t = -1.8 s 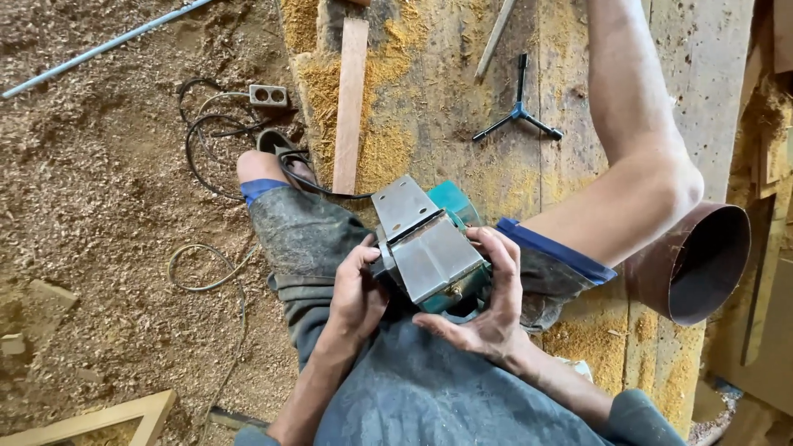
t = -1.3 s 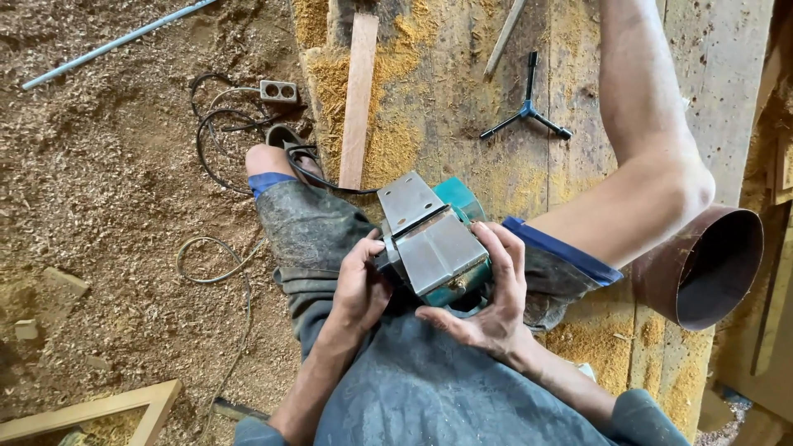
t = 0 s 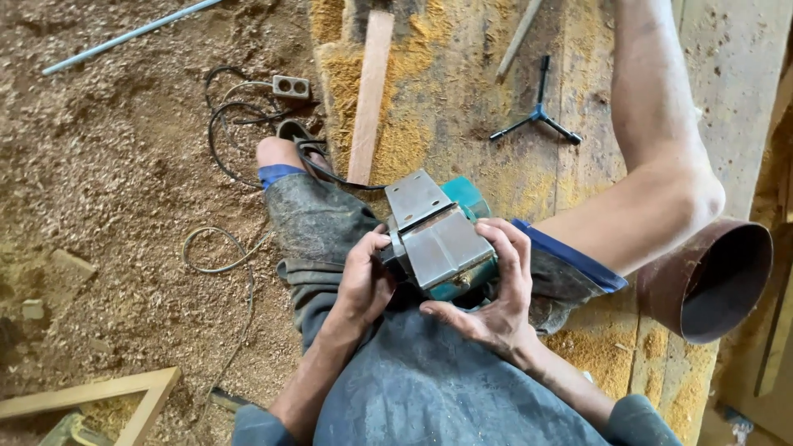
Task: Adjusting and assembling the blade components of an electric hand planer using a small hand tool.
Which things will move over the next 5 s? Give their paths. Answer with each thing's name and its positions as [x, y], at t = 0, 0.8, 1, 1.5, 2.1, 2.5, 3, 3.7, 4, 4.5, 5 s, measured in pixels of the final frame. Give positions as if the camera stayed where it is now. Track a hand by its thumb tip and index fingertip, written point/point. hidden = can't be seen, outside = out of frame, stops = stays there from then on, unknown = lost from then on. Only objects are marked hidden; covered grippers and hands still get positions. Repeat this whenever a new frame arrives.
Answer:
left hand: [386, 236]/[379, 224] [386, 241]/[379, 223] [384, 243]/[378, 226] [385, 241]/[380, 224] [386, 237]/[392, 217] stops

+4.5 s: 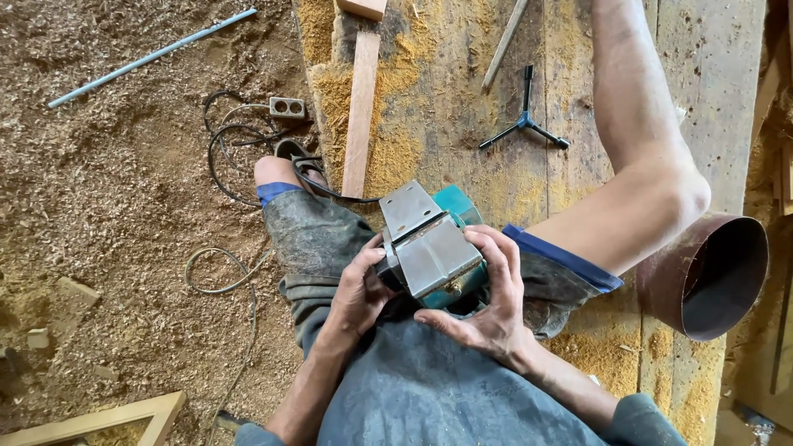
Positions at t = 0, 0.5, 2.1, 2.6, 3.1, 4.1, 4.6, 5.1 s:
teal electric hand planer: [430, 244] [430, 244] hidden hidden [439, 260] [405, 233] [439, 266] [441, 274]

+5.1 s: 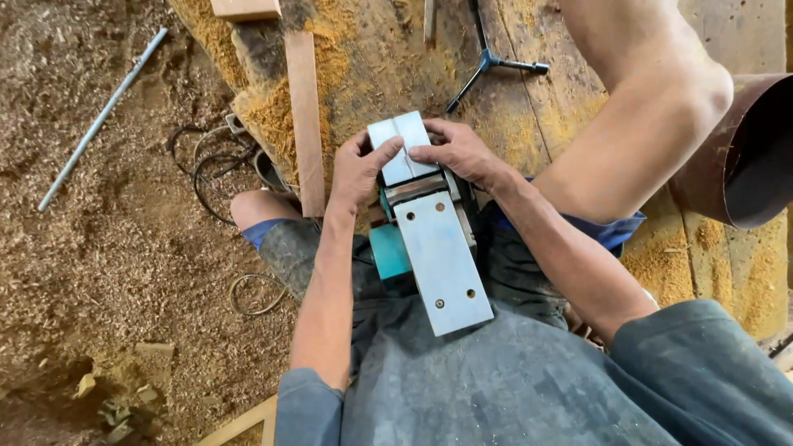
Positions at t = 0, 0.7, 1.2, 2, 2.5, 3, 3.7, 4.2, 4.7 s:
teal electric hand planer: [426, 225] [423, 221] [419, 226] [408, 228] [410, 224] [415, 222] [419, 220] [418, 220] [417, 213]
short flat wooden strip: [306, 124] [306, 124] [306, 124] [240, 267] [409, 189] [420, 181] [420, 178] [420, 178] [432, 166]
left hand: [406, 145]/[391, 136] [432, 121]/[395, 119] [348, 106]/[328, 100] [257, 271]/[228, 253] [411, 226]/[392, 164] [410, 220]/[399, 158] [412, 218]/[398, 156] [413, 215]/[399, 156] [422, 206]/[412, 144]
right hand: [407, 158]/[410, 128] [428, 143]/[419, 129] [422, 147]/[408, 123] [440, 177]/[437, 159] [443, 189]/[438, 153] [444, 181]/[439, 157] [447, 171]/[441, 152] [447, 178]/[440, 150] [443, 170]/[438, 148]

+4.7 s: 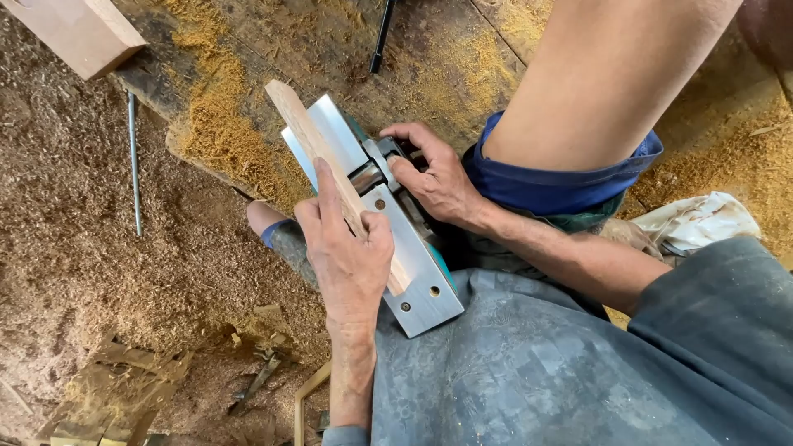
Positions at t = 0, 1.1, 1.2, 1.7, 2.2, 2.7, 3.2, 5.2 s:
teal electric hand planer: [378, 213] [380, 214] [380, 216] [381, 215] [380, 216] [379, 216] [382, 204] [401, 200]
short flat wooden strip: [341, 188] [328, 191] [328, 193] [326, 190] [325, 191] [322, 186] [351, 167] [260, 166]
Y-shaped socket wrench: [387, 15] [387, 15] [387, 15] [387, 15] [387, 15] [387, 15] hidden [408, 5]
left hand: [364, 220]/[323, 159] [351, 226]/[310, 167] [351, 225]/[310, 167] [351, 224]/[310, 166] [351, 224]/[310, 166] [347, 220]/[306, 164] [377, 203]/[336, 142] [352, 191]/[338, 155]
right hand: [394, 154]/[382, 127] [397, 159]/[381, 127] [397, 156]/[381, 126] [397, 160]/[382, 132] [391, 159]/[382, 134] [392, 153]/[382, 134] [392, 160]/[378, 132] [418, 21]/[402, 0]

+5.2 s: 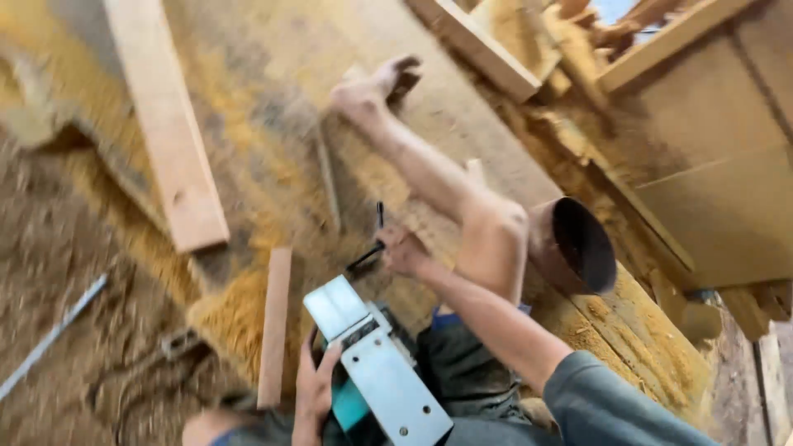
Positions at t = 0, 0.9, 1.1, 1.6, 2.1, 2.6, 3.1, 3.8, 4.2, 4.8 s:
Y-shaped socket wrench: [382, 244] [404, 279] [397, 258] [368, 289] [350, 304] [363, 286] [374, 299] [360, 296] [343, 308] [330, 314]
left hand: [336, 352]/[319, 331] [334, 335]/[308, 322] [337, 338]/[313, 322] [337, 342]/[313, 321] [340, 342]/[316, 321] [338, 345]/[317, 323] [337, 345]/[314, 325] [323, 348]/[311, 325] stops
right hand: [385, 253]/[377, 242] [406, 273]/[386, 273] [392, 273]/[381, 267] [372, 288]/[357, 311] [350, 308]/[339, 312] [360, 294]/[348, 301] [377, 294]/[363, 311] [363, 291]/[346, 301] [351, 317]/[330, 332] [329, 326]/[336, 322]

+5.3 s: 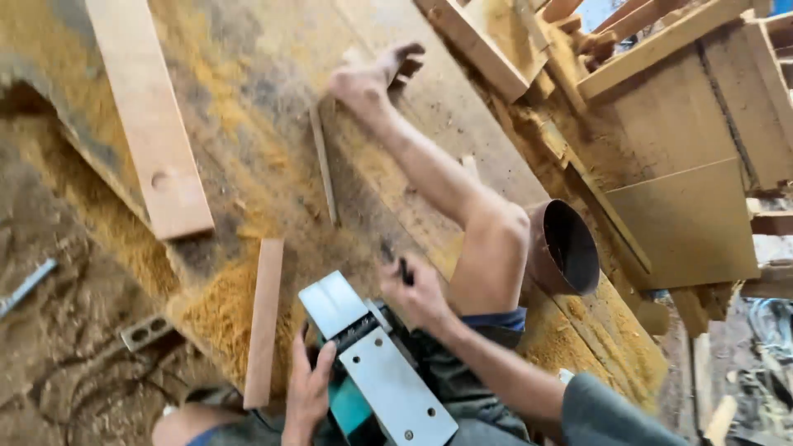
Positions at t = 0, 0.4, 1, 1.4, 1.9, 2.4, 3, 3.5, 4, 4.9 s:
Y-shaped socket wrench: [400, 265] [399, 296] [403, 295] [409, 305] [390, 308] [393, 315] [391, 302] [394, 308] [379, 314] [382, 318]
right hand: [385, 287]/[389, 281] [381, 301]/[388, 306] [380, 291]/[390, 293] [395, 312]/[383, 306] [374, 322]/[373, 324] [375, 332]/[375, 331] [381, 316]/[361, 313] [372, 324]/[366, 325] [357, 313]/[347, 309] [359, 326]/[353, 329]

